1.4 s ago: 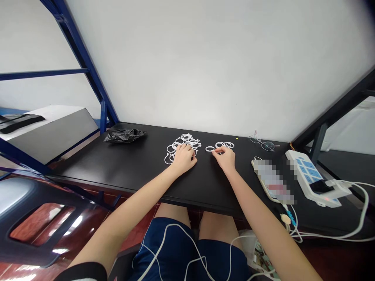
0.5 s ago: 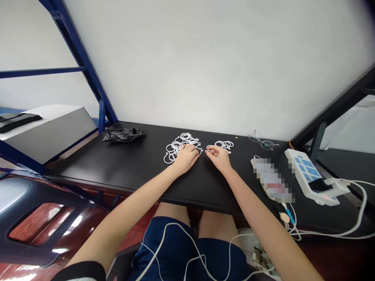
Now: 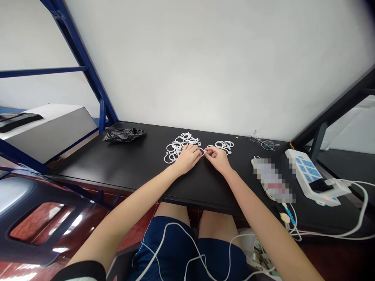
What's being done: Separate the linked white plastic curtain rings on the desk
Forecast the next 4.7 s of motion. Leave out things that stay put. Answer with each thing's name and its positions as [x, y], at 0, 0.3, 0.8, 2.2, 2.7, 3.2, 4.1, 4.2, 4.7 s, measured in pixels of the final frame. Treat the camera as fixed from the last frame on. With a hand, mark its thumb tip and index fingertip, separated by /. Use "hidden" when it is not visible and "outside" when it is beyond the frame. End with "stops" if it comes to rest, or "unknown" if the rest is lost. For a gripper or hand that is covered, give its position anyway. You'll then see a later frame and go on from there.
left hand: [202, 155]/[200, 157] [202, 155]/[201, 157] [202, 156]/[200, 158] [200, 157]/[204, 148] [200, 156]/[201, 149] [204, 158]/[201, 152] [201, 154]/[201, 154] [201, 154]/[200, 155] [199, 154]/[198, 158]

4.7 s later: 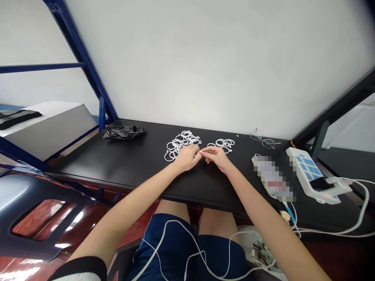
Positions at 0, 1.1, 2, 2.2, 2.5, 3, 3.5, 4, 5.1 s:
left hand: [200, 152]/[198, 156] [203, 150]/[201, 144] stops
right hand: [201, 153]/[201, 152] [207, 147]/[206, 145] [206, 152]/[209, 150] [206, 152]/[209, 151] [206, 152]/[209, 151] [206, 152]/[209, 152] [206, 152]/[209, 152] [206, 152]/[208, 152] [206, 151]/[206, 150]

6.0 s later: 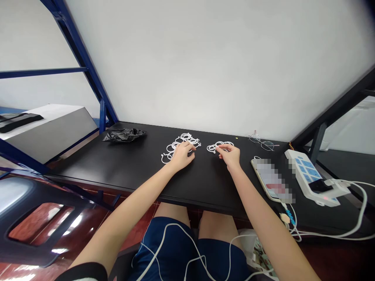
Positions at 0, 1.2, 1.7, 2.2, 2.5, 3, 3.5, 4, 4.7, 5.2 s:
right hand: [215, 147]/[218, 147] [220, 149]/[221, 146] [219, 148]/[221, 146] [219, 147]/[220, 146] [219, 147]/[220, 146] [219, 147]/[220, 146] [219, 147]/[220, 146] [217, 144]/[219, 145] [195, 161]/[196, 154] [197, 158]/[197, 157]

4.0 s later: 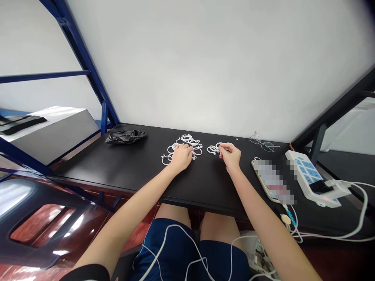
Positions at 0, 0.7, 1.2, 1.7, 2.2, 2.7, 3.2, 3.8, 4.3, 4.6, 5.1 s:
white plastic curtain ring: [193, 155] [196, 155] [195, 155] [198, 152] [198, 151] [200, 151] [199, 149] stops
left hand: [190, 151]/[192, 155] [192, 150]/[196, 155] [192, 150]/[194, 156] [194, 152]/[199, 149] [199, 157]/[199, 147] [201, 157]/[200, 149] [200, 151]/[199, 150] stops
right hand: [218, 145]/[219, 146] [195, 162]/[197, 155] [198, 159]/[198, 158] [200, 156]/[202, 157] [204, 154]/[205, 153] stops

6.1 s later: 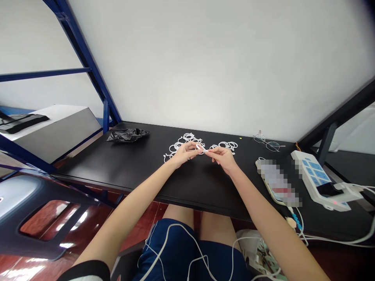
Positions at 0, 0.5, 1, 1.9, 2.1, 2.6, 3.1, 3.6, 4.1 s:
white plastic curtain ring: [200, 147] [200, 147] [200, 147] [208, 141] [219, 141] [222, 144] stops
left hand: [202, 151]/[203, 148] [203, 151]/[202, 148] [202, 151]/[202, 148] [202, 150]/[202, 143] [202, 154]/[202, 150] [198, 155]/[199, 156] [200, 155]/[199, 157] [202, 158]/[203, 161] [201, 155]/[204, 150]
right hand: [206, 153]/[208, 153] [206, 153]/[208, 154] [206, 152]/[208, 153] [214, 145]/[215, 146] [221, 144]/[222, 145] [218, 149]/[217, 151] [212, 147]/[212, 150] [206, 150]/[207, 152] [203, 155]/[205, 157]

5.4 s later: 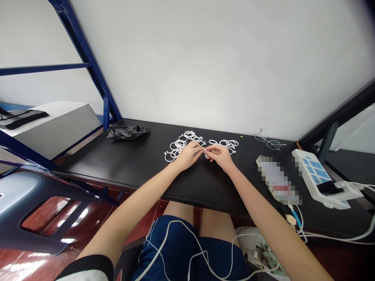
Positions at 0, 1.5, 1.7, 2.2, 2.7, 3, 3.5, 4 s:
left hand: [204, 151]/[206, 151] [208, 156]/[208, 151] [208, 157]/[207, 152] [208, 156]/[207, 155] [209, 157]/[206, 157] [209, 157]/[206, 157] [209, 156]/[208, 147] [202, 153]/[204, 149]
right hand: [205, 151]/[206, 151] [204, 152]/[205, 150] [204, 153]/[204, 151] [204, 153]/[206, 154] [204, 153]/[205, 154] [204, 154]/[206, 155] [208, 147]/[209, 150] [215, 150]/[217, 150]

